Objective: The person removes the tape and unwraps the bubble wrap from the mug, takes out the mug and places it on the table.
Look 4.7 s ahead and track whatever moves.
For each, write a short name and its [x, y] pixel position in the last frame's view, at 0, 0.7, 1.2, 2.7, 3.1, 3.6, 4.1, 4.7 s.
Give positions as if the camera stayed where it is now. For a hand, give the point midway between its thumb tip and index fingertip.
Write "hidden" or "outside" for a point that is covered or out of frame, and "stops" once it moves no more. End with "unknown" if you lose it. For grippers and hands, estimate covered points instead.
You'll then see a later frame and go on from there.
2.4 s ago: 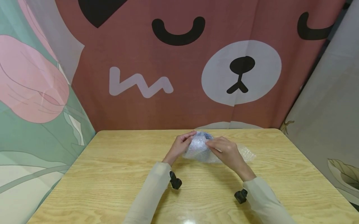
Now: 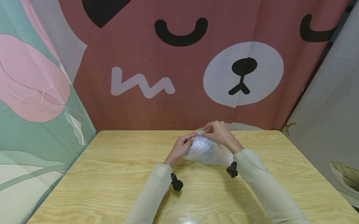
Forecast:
right hand: [204, 134] [205, 133] [205, 133] [210, 121] [211, 120] [212, 121] [214, 126] [217, 125]

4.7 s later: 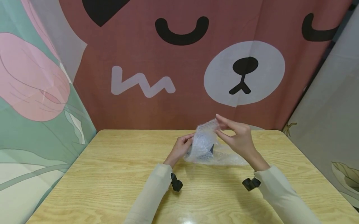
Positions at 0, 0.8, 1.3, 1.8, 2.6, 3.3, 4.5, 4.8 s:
clear bubble wrap sheet: [208, 147] [209, 151] [209, 153] [210, 156] [212, 159] [213, 163] [213, 165] [214, 166]
right hand: [218, 125] [221, 139] [224, 146] [231, 156] [237, 174] [239, 185] [238, 194] [238, 194]

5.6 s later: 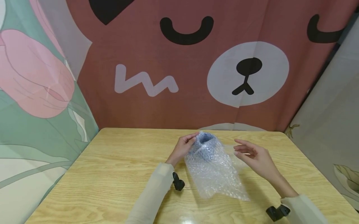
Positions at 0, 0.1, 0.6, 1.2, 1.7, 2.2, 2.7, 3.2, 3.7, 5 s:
clear bubble wrap sheet: [214, 167] [214, 167] [214, 167] [213, 167] [213, 168] [211, 170] [210, 172] [210, 172] [211, 173] [215, 177]
left hand: [199, 135] [198, 136] [199, 136] [199, 136] [199, 136] [198, 136] [199, 135] [198, 134] [199, 132] [224, 142]
right hand: [236, 147] [235, 145] [223, 143] [218, 145] [219, 145] [222, 152] [224, 159] [225, 153] [230, 145] [237, 155]

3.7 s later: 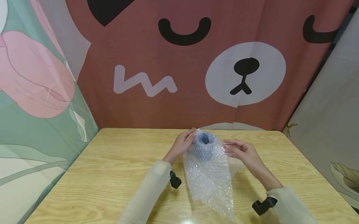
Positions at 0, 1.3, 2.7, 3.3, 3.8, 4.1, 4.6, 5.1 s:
left hand: [197, 131] [222, 140] [223, 147] [222, 144] [219, 139] [217, 136] [217, 133] [212, 133]
right hand: [227, 144] [235, 154] [231, 164] stops

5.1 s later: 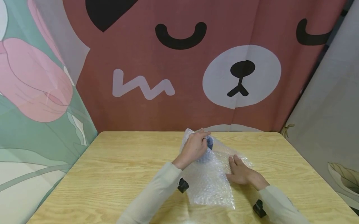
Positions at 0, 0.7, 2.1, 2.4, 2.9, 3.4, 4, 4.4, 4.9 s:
clear bubble wrap sheet: [210, 172] [204, 172] [194, 171] [192, 171] [188, 171] [186, 172] [184, 172] stops
left hand: [210, 134] [195, 132] [159, 136] [157, 139] [152, 141] [148, 143] [142, 148] [139, 153] [138, 159]

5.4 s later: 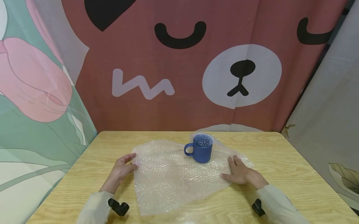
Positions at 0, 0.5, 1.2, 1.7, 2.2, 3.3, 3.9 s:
left hand: [138, 162] [137, 164] [134, 157] [137, 150] [151, 151] [163, 173] [164, 176]
right hand: [227, 167] [227, 167] [229, 164] [231, 156] [225, 142] [214, 143] [213, 144]

